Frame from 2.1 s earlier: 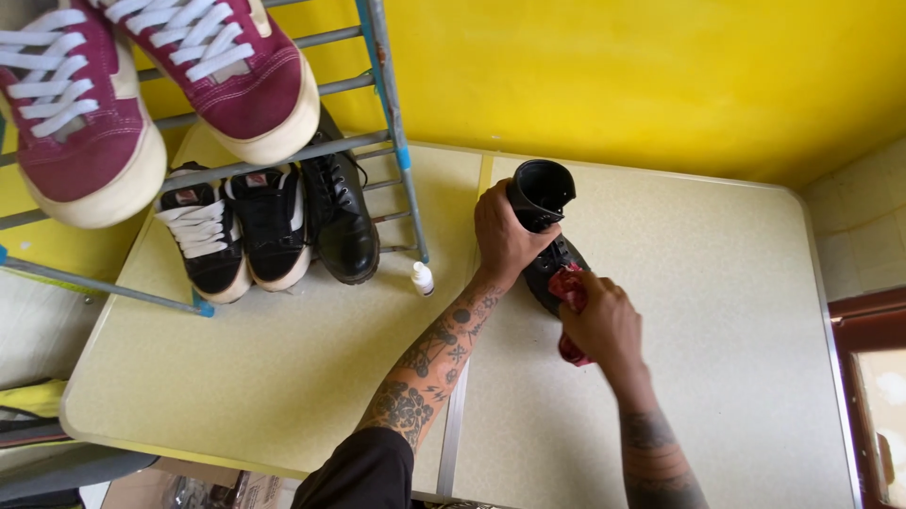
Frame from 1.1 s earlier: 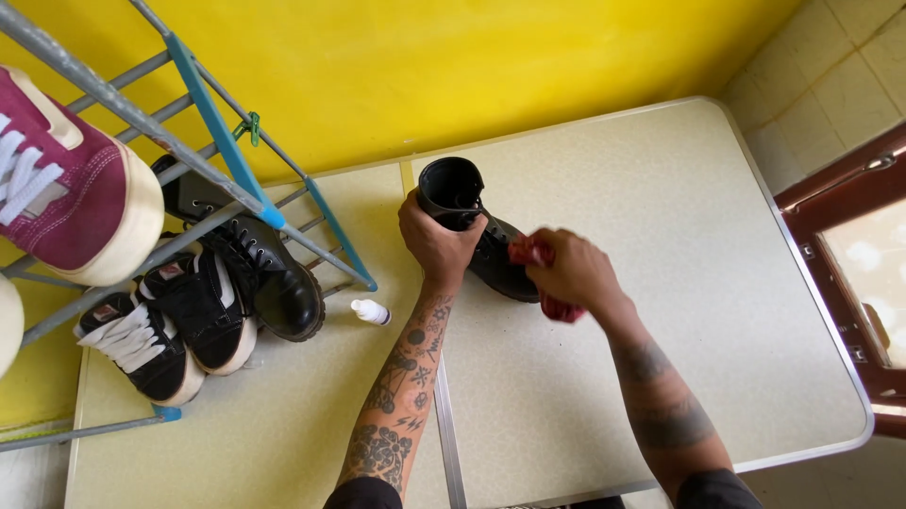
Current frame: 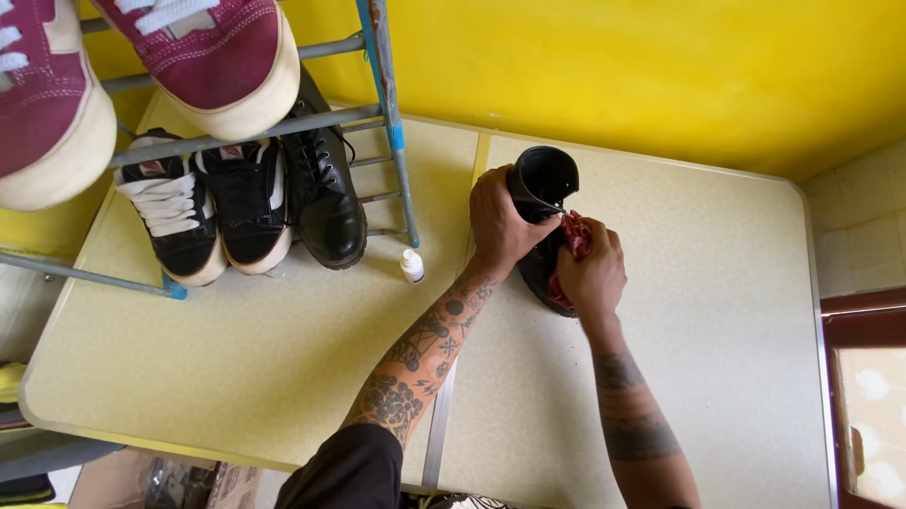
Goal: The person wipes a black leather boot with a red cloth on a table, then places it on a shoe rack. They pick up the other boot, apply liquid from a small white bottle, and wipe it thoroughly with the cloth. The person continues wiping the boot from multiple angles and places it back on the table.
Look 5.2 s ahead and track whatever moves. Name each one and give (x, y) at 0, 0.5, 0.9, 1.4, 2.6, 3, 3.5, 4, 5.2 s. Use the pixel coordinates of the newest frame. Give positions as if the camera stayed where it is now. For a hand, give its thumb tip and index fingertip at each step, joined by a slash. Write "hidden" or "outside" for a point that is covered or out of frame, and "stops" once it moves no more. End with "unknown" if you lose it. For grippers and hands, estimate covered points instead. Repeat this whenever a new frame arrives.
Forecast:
red cloth: (572, 249) (574, 285) (568, 254) (567, 298) (580, 254) (563, 276) (548, 289) (592, 263) (563, 249)
right hand: (564, 252)/(580, 225) (567, 290)/(582, 262) (562, 264)/(579, 235) (552, 307)/(570, 281) (573, 263)/(593, 228) (555, 289)/(573, 261) (542, 310)/(546, 278) (581, 275)/(596, 241) (555, 262)/(576, 233)

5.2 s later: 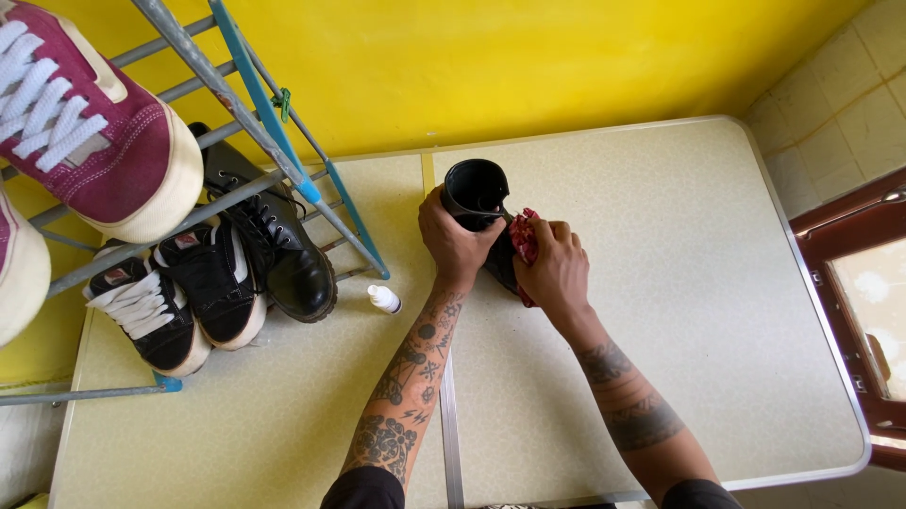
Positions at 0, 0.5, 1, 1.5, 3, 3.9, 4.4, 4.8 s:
red cloth: (525, 245) (536, 286) (518, 248) (541, 269) (522, 263) (542, 295) (513, 297) (548, 274)
left hand: (495, 213)/(443, 187) (493, 214)/(443, 188) (494, 213)/(442, 189) (491, 209)/(435, 188) (489, 203)/(432, 180) (489, 211)/(433, 172) (502, 221)/(418, 171) (506, 211)/(416, 168)
right hand: (521, 259)/(532, 226) (527, 295)/(533, 264) (513, 260)/(523, 227) (532, 281)/(534, 243) (520, 276)/(522, 246) (555, 311)/(530, 274) (528, 307)/(502, 288) (573, 275)/(539, 257)

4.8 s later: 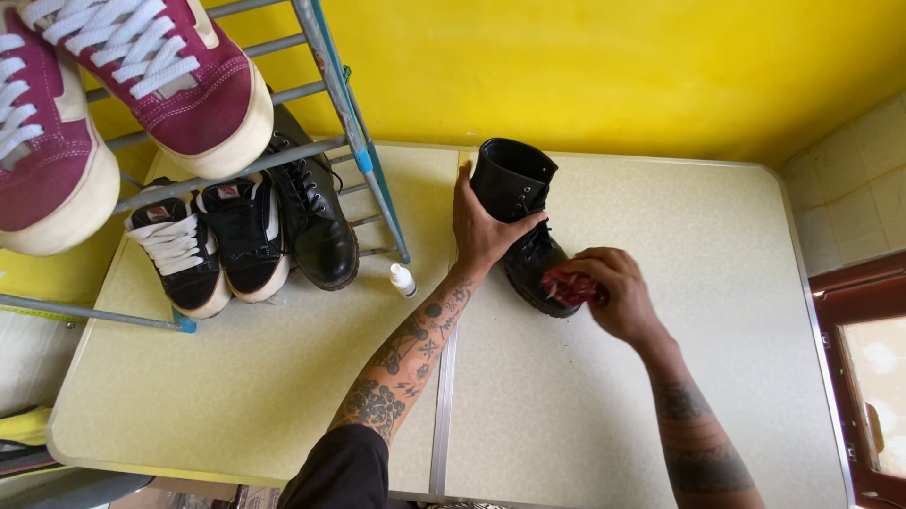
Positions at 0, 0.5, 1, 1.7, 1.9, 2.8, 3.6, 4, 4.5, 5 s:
black leather boot: (524, 229) (525, 219) (525, 229) (541, 246) stops
red cloth: (571, 286) (539, 296) (548, 287) (575, 288) (560, 305) (564, 310) (578, 300) (585, 301) (581, 296) (570, 302)
left hand: (543, 216)/(465, 161) (542, 209)/(484, 168) (532, 212)/(487, 180) (579, 221)/(537, 186) (577, 219)/(536, 186) (576, 220)/(530, 187) stops
right hand: (594, 291)/(565, 267) (551, 303)/(526, 283) (568, 297)/(540, 267) (586, 296)/(570, 272) (569, 309)/(551, 287) (575, 315)/(552, 294) (585, 315)/(566, 286) (585, 314)/(571, 282) (587, 313)/(570, 283) (580, 317)/(557, 287)

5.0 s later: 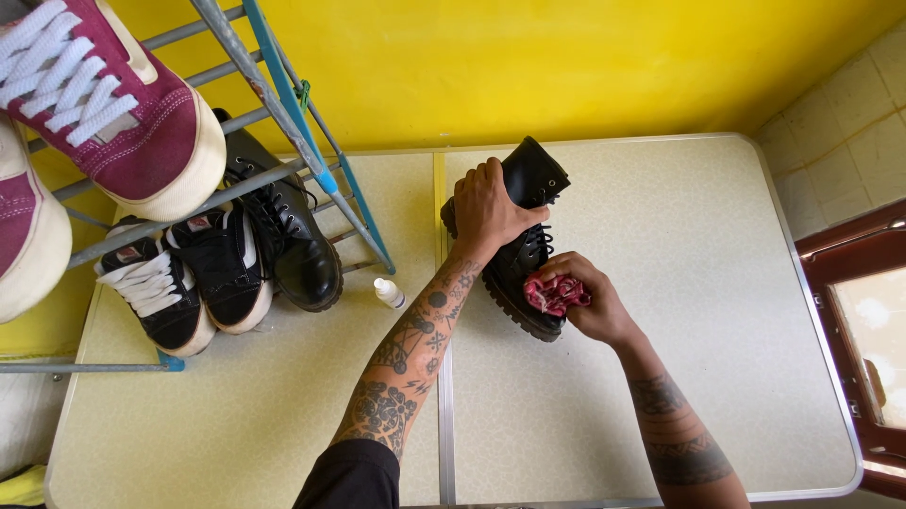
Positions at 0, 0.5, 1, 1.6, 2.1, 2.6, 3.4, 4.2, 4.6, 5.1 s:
black leather boot: (517, 239) (515, 236) (514, 239) (514, 240) (513, 239) (512, 238) (510, 239) (495, 255) (480, 268) (479, 268)
red cloth: (555, 293) (560, 285) (559, 283) (559, 299) (555, 279) (559, 286) (550, 288) (546, 290) (513, 224) (540, 282)
left hand: (552, 208)/(501, 180) (547, 207)/(498, 178) (549, 206)/(497, 179) (548, 208)/(496, 181) (547, 208)/(497, 181) (543, 209)/(494, 178) (540, 209)/(492, 178) (494, 230)/(455, 197) (483, 238)/(440, 211) (481, 244)/(438, 209)
right hand: (567, 306)/(539, 279) (577, 293)/(549, 267) (575, 297)/(546, 268) (577, 314)/(540, 285) (574, 293)/(546, 265) (574, 303)/(542, 275) (572, 308)/(534, 282) (571, 299)/(533, 277) (507, 221)/(514, 182) (526, 286)/(511, 254)

